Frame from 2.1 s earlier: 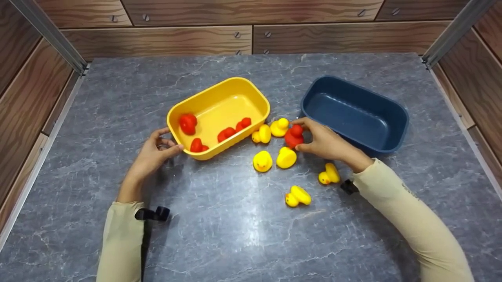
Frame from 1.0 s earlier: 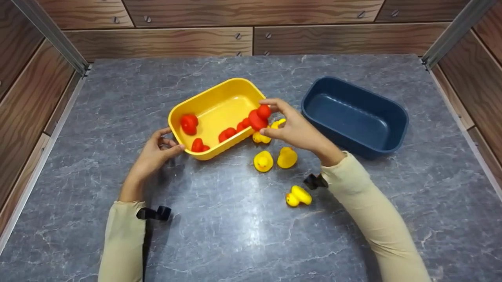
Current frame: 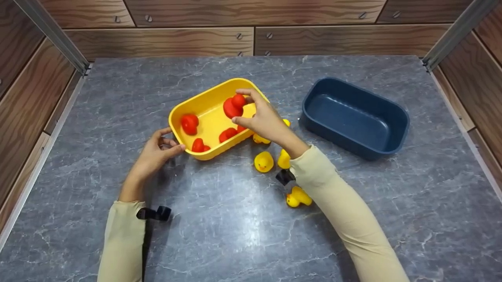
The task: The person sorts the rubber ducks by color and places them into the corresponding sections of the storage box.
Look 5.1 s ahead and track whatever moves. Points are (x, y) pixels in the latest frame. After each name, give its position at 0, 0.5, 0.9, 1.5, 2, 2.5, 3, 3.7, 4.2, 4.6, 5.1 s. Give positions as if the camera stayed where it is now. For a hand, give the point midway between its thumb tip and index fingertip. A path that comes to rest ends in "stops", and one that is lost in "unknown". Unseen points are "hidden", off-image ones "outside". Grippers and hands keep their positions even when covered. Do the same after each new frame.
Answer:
red rubber duck: (234, 106) (245, 94) stops
left hand: (189, 141) (189, 141) (189, 143) (193, 142) (207, 147) (238, 155) (274, 168) (300, 191) (302, 199) stops
right hand: (242, 111) (241, 109) (248, 111) (279, 99) (315, 95) (354, 94) (387, 97) (403, 112) (399, 119) (398, 122) (394, 125)

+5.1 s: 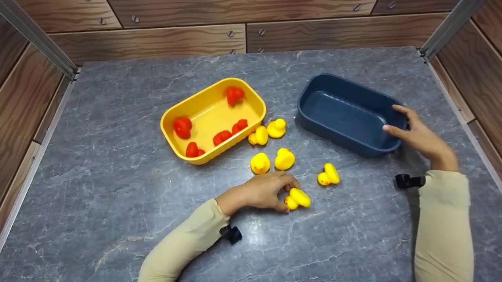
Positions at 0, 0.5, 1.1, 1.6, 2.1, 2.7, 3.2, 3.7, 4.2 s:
yellow rubber duck: (298, 199) (299, 196) (306, 176) (326, 159) (349, 136) (358, 118) (352, 114) (349, 105) (343, 127)
left hand: (299, 202) (300, 200) (309, 180) (326, 163) (346, 141) (356, 124) (352, 120) (349, 111) (346, 127)

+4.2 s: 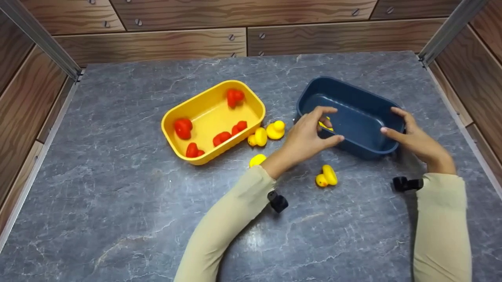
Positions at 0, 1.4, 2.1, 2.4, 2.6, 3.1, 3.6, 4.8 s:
yellow rubber duck: (327, 176) (327, 176) (328, 177) (328, 174) (329, 171) (335, 162) (346, 150) (381, 117)
left hand: (344, 129) (335, 178) (333, 181) (334, 178) (334, 175) (339, 166) (350, 155) (384, 123)

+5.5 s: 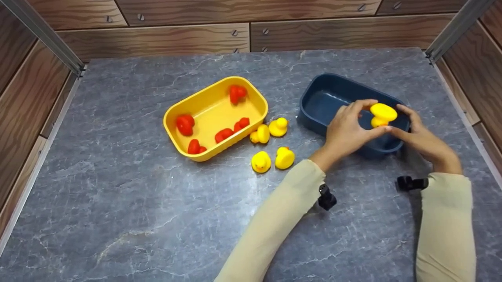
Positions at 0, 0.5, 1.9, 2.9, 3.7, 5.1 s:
yellow rubber duck: (383, 114) (384, 115) (371, 138) stops
left hand: (386, 120) (387, 120) (372, 109) (334, 130) (304, 148) (293, 162)

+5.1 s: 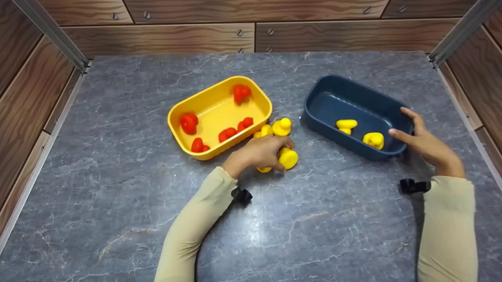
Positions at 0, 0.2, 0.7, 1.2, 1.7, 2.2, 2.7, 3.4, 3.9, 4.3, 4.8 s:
yellow rubber duck: (288, 158) (288, 158) (293, 155) (297, 149) (297, 139) (320, 135) (328, 114) (327, 98) (326, 96) (326, 94) (319, 103)
left hand: (296, 162) (295, 163) (300, 159) (303, 154) (303, 144) (325, 140) (333, 120) (332, 104) (332, 101) (332, 100) (327, 97)

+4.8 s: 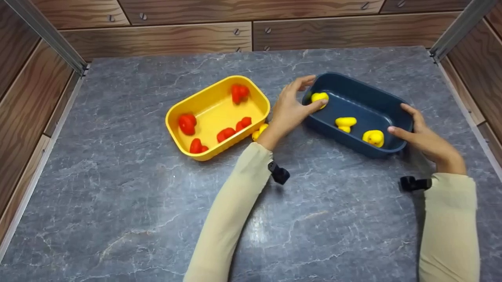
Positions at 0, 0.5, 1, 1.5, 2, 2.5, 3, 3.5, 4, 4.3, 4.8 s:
yellow rubber duck: (263, 163) (263, 163) (263, 163) (263, 163) (263, 163) (263, 163) (263, 163) (263, 163) (264, 164) (265, 162) (272, 158)
left hand: (325, 95) (309, 107) (300, 117) (286, 136) (278, 152) (275, 164) (273, 165) (269, 167) (270, 167) (271, 166) (279, 162)

